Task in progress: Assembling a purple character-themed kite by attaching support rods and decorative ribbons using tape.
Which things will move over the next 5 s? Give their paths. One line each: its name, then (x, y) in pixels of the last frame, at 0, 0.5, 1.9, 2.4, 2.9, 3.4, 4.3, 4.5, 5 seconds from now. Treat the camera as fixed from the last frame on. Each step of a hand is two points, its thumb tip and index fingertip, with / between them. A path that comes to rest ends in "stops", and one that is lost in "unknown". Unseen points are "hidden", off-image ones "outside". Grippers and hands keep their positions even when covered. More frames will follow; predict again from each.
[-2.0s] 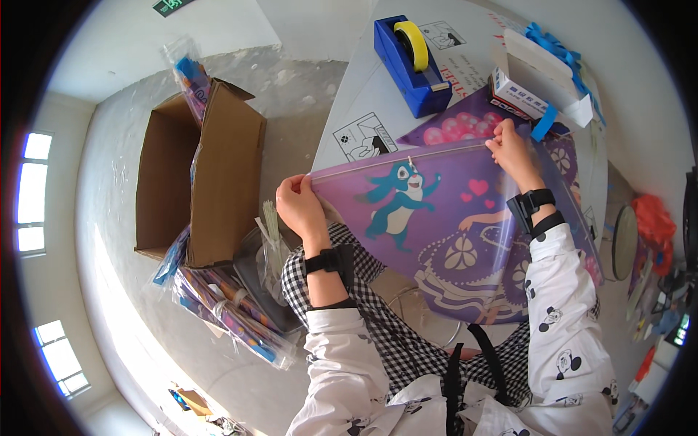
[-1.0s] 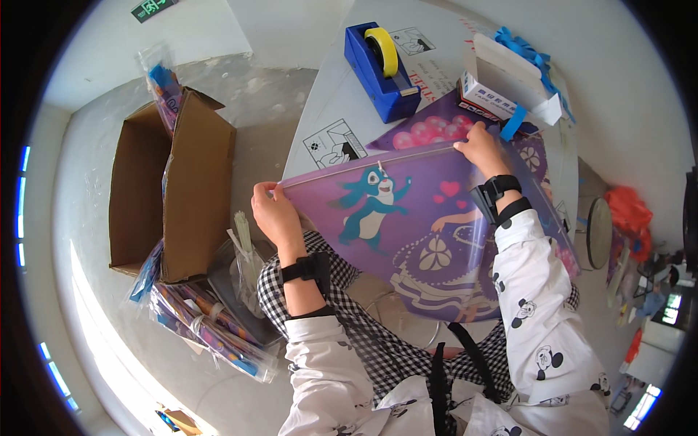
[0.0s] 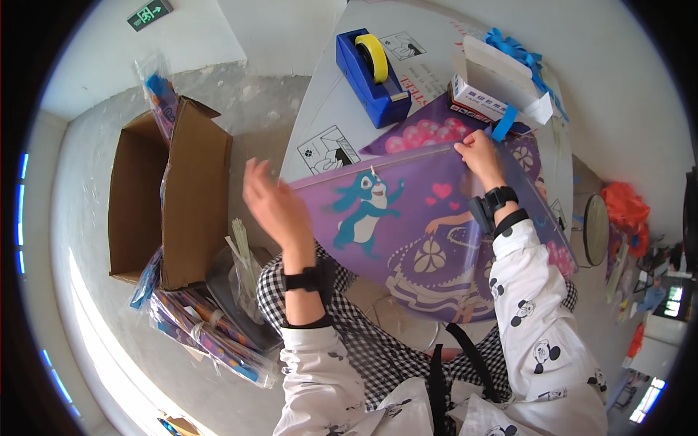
purple princess kite: (456, 221) (459, 210) (455, 211) (469, 223) (475, 226) (449, 228) (436, 235) (436, 229) (474, 214)
left hand: (279, 183)/(264, 167) (362, 173)/(364, 165) (377, 197)/(345, 165) (350, 194)/(307, 174) (397, 198)/(369, 160) (390, 163)/(380, 151) (391, 159)/(387, 151) (380, 159)/(376, 151) (383, 165)/(386, 154)
right hand: (456, 151)/(466, 147) (386, 161)/(385, 158) (386, 189)/(393, 153) (446, 174)/(463, 141) (439, 174)/(456, 141) (399, 83)/(403, 84) (395, 112)/(394, 122) (388, 108)/(386, 116) (426, 154)/(423, 154)

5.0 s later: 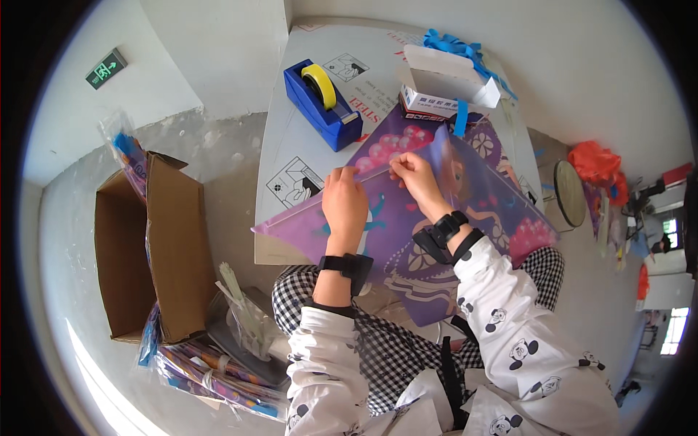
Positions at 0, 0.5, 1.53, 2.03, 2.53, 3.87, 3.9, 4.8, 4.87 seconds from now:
purple princess kite: (447, 207) (451, 208) (431, 243) (458, 212) (490, 212) (416, 221) stops
left hand: (355, 182)/(356, 171) (358, 189)/(361, 170) (367, 188)/(373, 170) (366, 193)/(373, 169) (350, 192)/(363, 167) (292, 173)/(288, 158) (292, 173)/(289, 158) (293, 177)/(288, 162) (295, 179)/(291, 165)
right hand: (392, 163)/(389, 164) (379, 176)/(393, 165) (393, 172)/(393, 176) (390, 176)/(389, 170) (370, 173)/(371, 167) (351, 117)/(354, 125) (352, 120)/(356, 128) (355, 127)/(357, 133) (355, 127)/(356, 133)

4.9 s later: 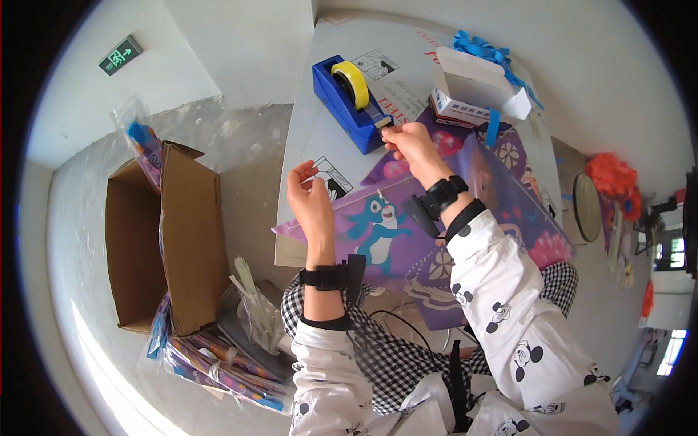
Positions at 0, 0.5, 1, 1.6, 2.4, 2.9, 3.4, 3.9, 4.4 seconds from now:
purple princess kite: (436, 242) (436, 242) (456, 229) (461, 228) (503, 243) (518, 252) (556, 265) (622, 316) (654, 282)
left hand: (316, 180)/(312, 164) (318, 199)/(316, 187) (334, 195)/(329, 192) (343, 197)/(329, 193) (372, 220)/(352, 194) (406, 202)/(383, 169) (407, 221)/(395, 199) (430, 307)/(430, 285) (453, 274)/(445, 248)
right hand: (379, 129)/(380, 135) (358, 181)/(363, 182) (351, 196)/(369, 188) (355, 199)/(367, 194) (494, 305)/(499, 303) (505, 329)/(507, 325) (513, 301)/(508, 297) (565, 260)/(558, 254) (669, 297)/(671, 289)

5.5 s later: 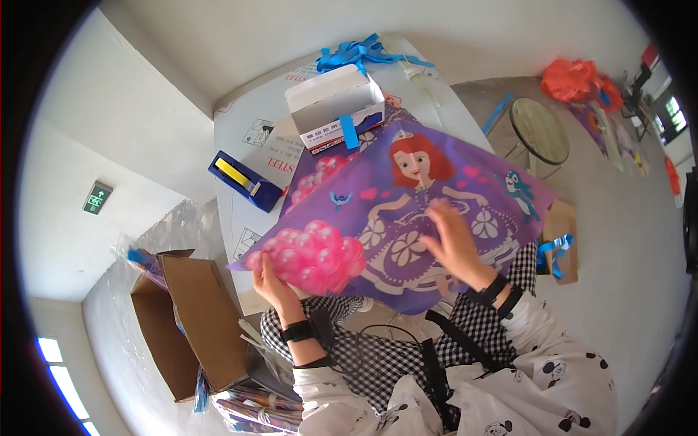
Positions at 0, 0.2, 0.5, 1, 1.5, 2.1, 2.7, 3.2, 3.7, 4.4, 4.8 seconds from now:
purple princess kite: (420, 213) (411, 213) (410, 205) (395, 200) (395, 201) (400, 204) (401, 211) (410, 207) (407, 205) (404, 214) (404, 214)
small open white carton: (336, 109) (336, 109) (336, 109) (322, 126) (319, 137) stops
blue ribbon strip: hidden hidden hidden hidden hidden hidden hidden (503, 288) (488, 324) (532, 306) (473, 339)
left hand: (264, 255)/(265, 252) (257, 260)/(257, 256) (270, 269)/(238, 270) (349, 171)/(331, 151) (414, 250)/(407, 229) (414, 249)/(407, 230) (408, 256)/(401, 236) (407, 261)/(396, 240) (405, 260)/(395, 239) (451, 293)/(449, 287) (461, 342)/(472, 344)
right hand: (422, 240)/(432, 209) (432, 224)/(444, 198) (428, 213)/(441, 187) (415, 208)/(427, 182) (427, 217)/(446, 193) (476, 338)/(479, 333) (487, 320)/(489, 317) (495, 293)/(499, 286) (479, 335)/(479, 335) (535, 307)/(542, 300) (479, 362)/(478, 357)

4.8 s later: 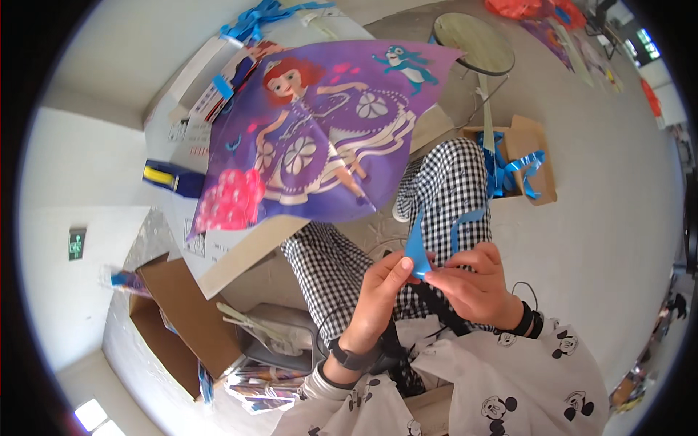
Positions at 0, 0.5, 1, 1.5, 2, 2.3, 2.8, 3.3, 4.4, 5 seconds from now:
purple princess kite: (316, 125) (316, 125) (316, 125) (316, 125) (283, 137) (269, 136) (265, 129) (272, 124) stops
blue ribbon strip: (420, 249) (406, 316) (379, 281) (441, 175) (430, 136) (409, 144) (415, 145) (411, 146) (421, 145) (409, 148)
left hand: (400, 255)/(425, 257) (357, 314)/(361, 297) (364, 279)/(358, 266) (425, 158)/(396, 128) (309, 227)/(289, 191) (372, 196)/(362, 158) (379, 131)/(359, 106) (394, 143)/(387, 128) (388, 147)/(385, 130) (397, 146)/(387, 129)
right hand: (439, 282)/(430, 275) (433, 319)/(430, 303) (376, 295)/(371, 278) (443, 170)/(442, 167) (432, 132)/(433, 136) (412, 142)/(414, 143) (420, 145)/(426, 141) (420, 147)/(423, 141) (429, 150)/(427, 147) (423, 156)/(411, 140)

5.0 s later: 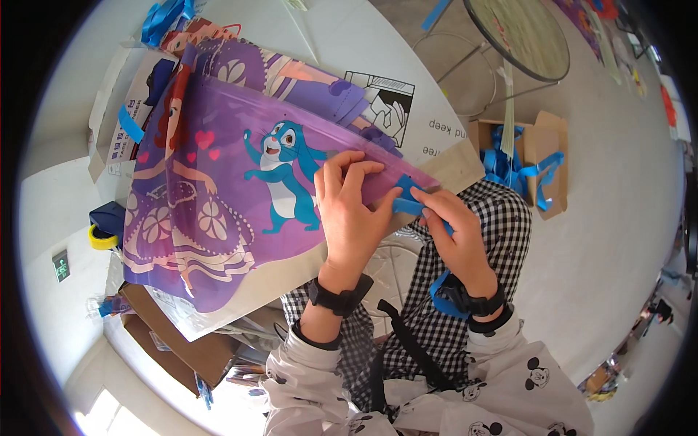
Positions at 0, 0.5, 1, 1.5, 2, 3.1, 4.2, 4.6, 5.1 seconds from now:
purple princess kite: (199, 183) (194, 184) (195, 183) (195, 183) (196, 182) (193, 192) (184, 197) stops

